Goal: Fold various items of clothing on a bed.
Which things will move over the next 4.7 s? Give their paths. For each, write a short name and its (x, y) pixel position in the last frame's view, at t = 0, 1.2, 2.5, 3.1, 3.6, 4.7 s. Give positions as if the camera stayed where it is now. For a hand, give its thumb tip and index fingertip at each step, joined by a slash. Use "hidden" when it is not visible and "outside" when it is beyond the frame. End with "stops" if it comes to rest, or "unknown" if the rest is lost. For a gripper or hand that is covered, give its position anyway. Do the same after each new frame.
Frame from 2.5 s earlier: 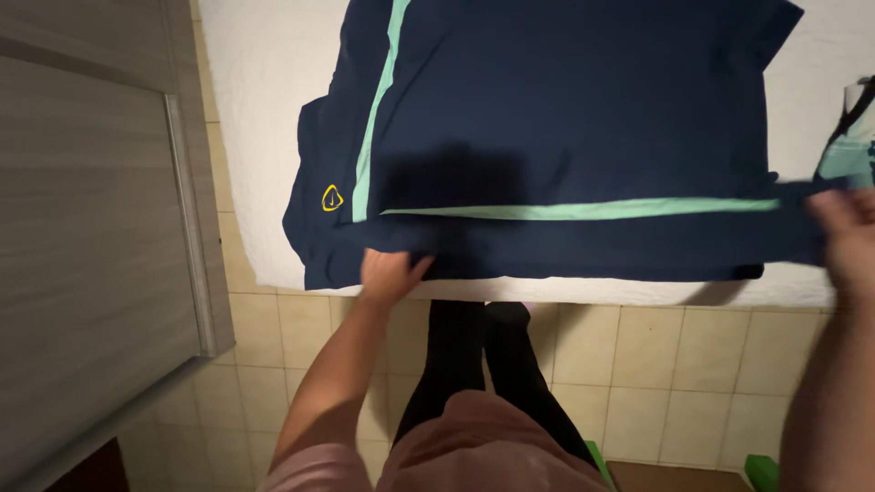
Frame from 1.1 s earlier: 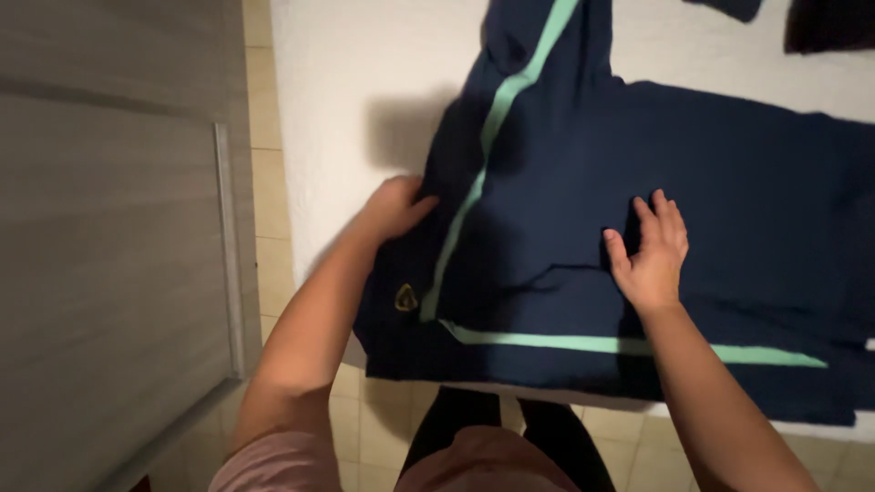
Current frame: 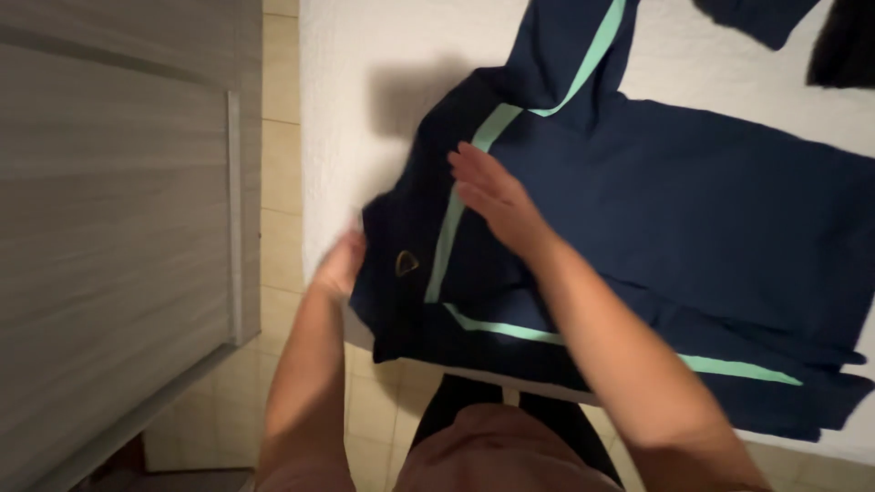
navy jacket with mint stripes: (608, 253) (656, 240) (670, 231) (632, 269) (624, 275) (640, 278)
left hand: (385, 211)/(390, 206) (581, 66)/(530, 18) (523, 19)/outside (442, 192)/(408, 189) (398, 145)/(399, 151) (511, 244)/(482, 252)
right hand: (471, 191)/(468, 152) outside outside (775, 278)/(810, 262) (702, 226)/(770, 201) outside

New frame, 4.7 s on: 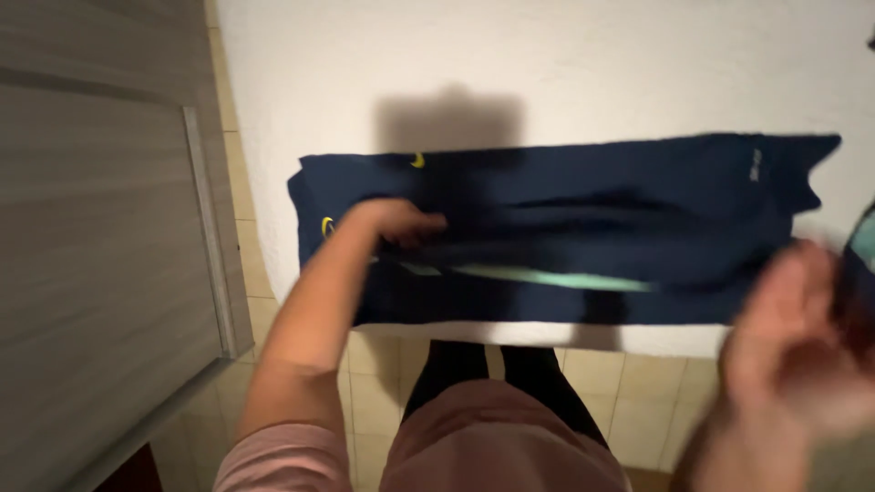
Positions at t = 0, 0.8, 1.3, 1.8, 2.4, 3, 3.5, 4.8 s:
navy jacket with mint stripes: (547, 235) (549, 225) (544, 235) (556, 221) (544, 220) (543, 218) (548, 216) (422, 230)
left hand: (439, 227)/(417, 241) (448, 231)/(445, 198) (459, 251)/(459, 251) (409, 214)/(401, 211) (399, 192)/(386, 196) (398, 192)/(370, 207) (378, 205)/(354, 199) (495, 284)/(496, 255)
right hand: outside/(856, 223) (666, 209)/(712, 171) (824, 306)/(764, 284) outside/(842, 164) (530, 236)/(534, 226) (514, 247)/(508, 240) (617, 255)/(615, 255) (434, 252)/(441, 221)

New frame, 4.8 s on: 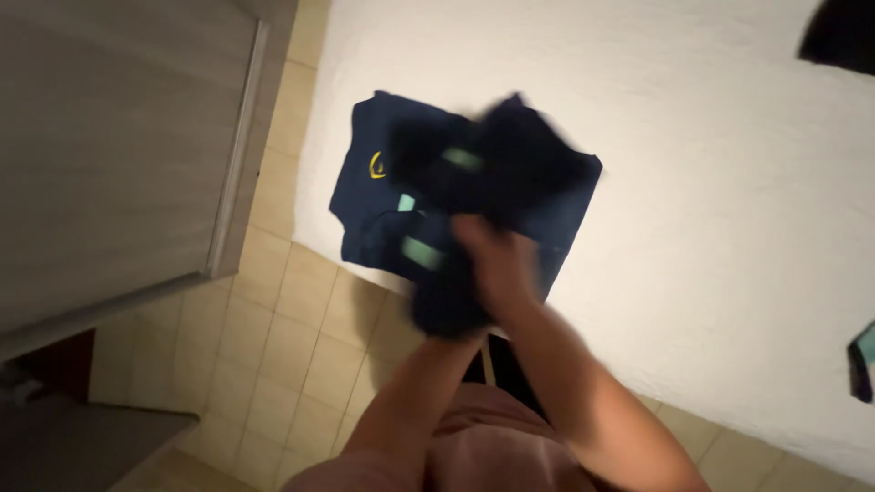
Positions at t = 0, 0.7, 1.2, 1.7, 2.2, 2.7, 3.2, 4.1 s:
navy jacket with mint stripes: (465, 205) (451, 205) (607, 162) (626, 143) (623, 152) (620, 153) (626, 146) (602, 181)
left hand: (517, 280)/(525, 253) (505, 308)/(502, 287) (468, 129)/(528, 107) (504, 109)/(518, 111) (546, 65)/(526, 38) (507, 61)/(513, 54) (536, 59)/(546, 41) (548, 200)/(541, 187)
right hand: (479, 226)/(492, 199) (529, 219)/(537, 203) (623, 325)/(597, 289) (659, 260)/(673, 231) (713, 122)/(737, 103) (678, 114)/(708, 92) (584, 147)/(582, 143) (648, 225)/(651, 213)

